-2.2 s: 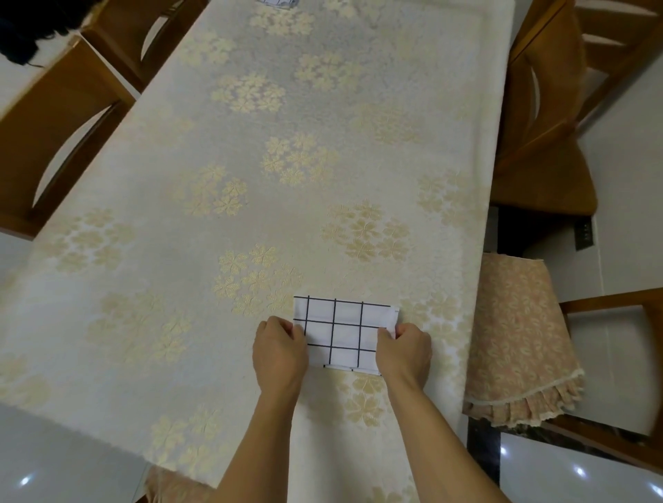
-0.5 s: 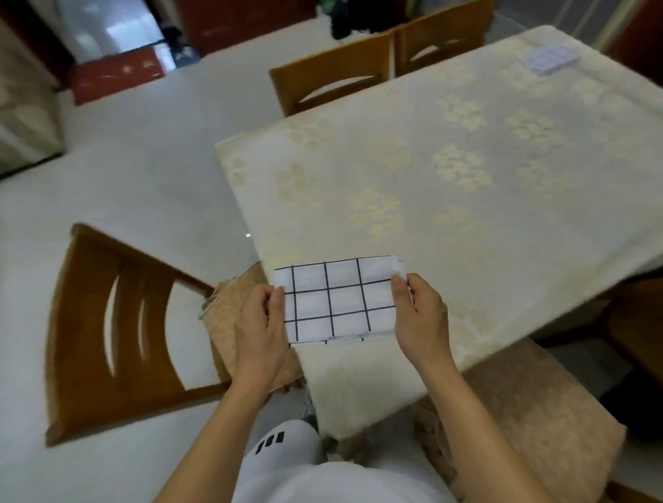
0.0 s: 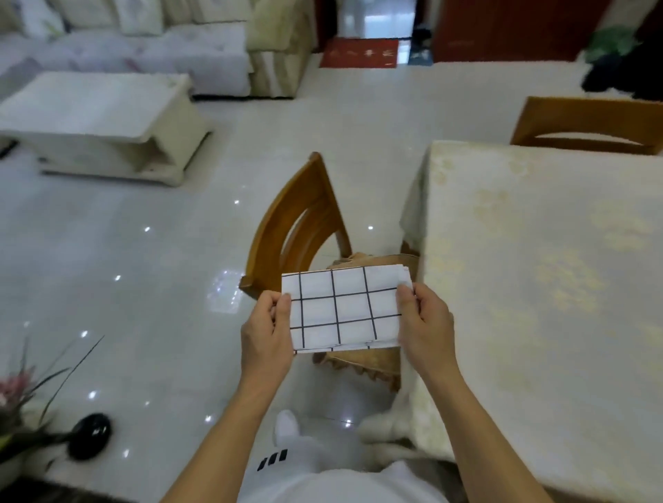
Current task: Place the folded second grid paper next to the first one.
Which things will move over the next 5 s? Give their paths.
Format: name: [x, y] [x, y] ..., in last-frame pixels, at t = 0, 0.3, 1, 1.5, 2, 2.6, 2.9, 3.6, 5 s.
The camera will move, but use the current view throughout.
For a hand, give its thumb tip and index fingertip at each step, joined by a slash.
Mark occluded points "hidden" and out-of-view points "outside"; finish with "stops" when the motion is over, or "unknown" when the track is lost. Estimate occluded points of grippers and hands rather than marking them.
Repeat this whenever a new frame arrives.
folded white grid paper: [347, 308] [240, 319] [33, 314] [63, 244] [123, 169] [175, 111] [193, 86] [289, 55] [452, 13]
left hand: [285, 296]/[290, 307] [173, 322]/[184, 337] outside [5, 250]/[18, 265] [77, 167]/[85, 180] [146, 100]/[148, 112] [171, 76]/[171, 86] [273, 44]/[269, 52] outside/[441, 5]
right hand: [403, 286]/[395, 305] [292, 284]/[287, 304] [84, 275]/[86, 298] [106, 214]/[113, 232] [159, 150]/[160, 166] [206, 103]/[206, 119] [222, 82]/[217, 94] [315, 59]/[306, 62] [469, 17]/[458, 26]

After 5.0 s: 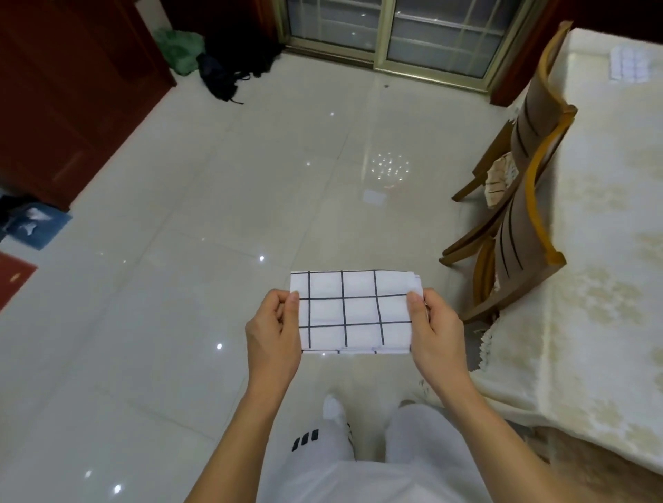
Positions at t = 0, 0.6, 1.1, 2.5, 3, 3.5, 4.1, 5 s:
folded white grid paper: [356, 312] [400, 194] [454, 118] [472, 5] outside outside [628, 5] [641, 65]
left hand: [293, 294]/[298, 315] [351, 176]/[352, 194] [412, 97]/[411, 115] outside outside outside outside [645, 47]/[645, 48]
right hand: [413, 294]/[408, 318] [448, 187]/[445, 206] [495, 113]/[490, 132] outside/[497, 16] outside outside [649, 12]/[648, 10] [656, 76]/[649, 84]

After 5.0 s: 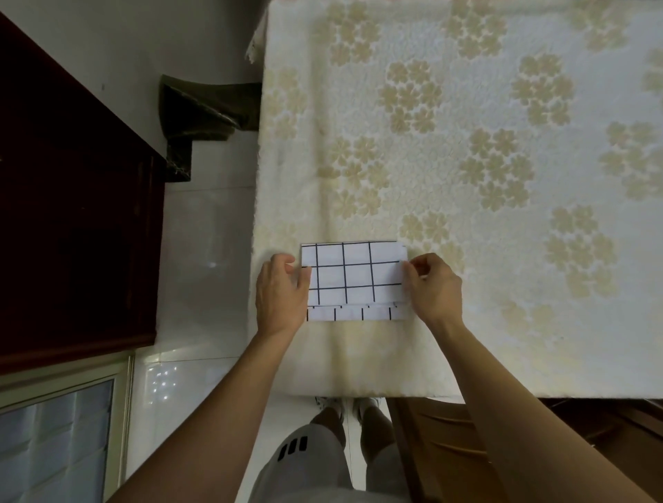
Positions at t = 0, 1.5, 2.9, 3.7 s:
folded white grid paper: [353, 274] [355, 286] stops
left hand: [304, 271]/[295, 267] [330, 347]/[319, 306] [341, 369]/[317, 328] [338, 360]/[313, 321]
right hand: [410, 263]/[412, 266] [389, 348]/[394, 305] [374, 371]/[392, 323] [375, 360]/[392, 315]

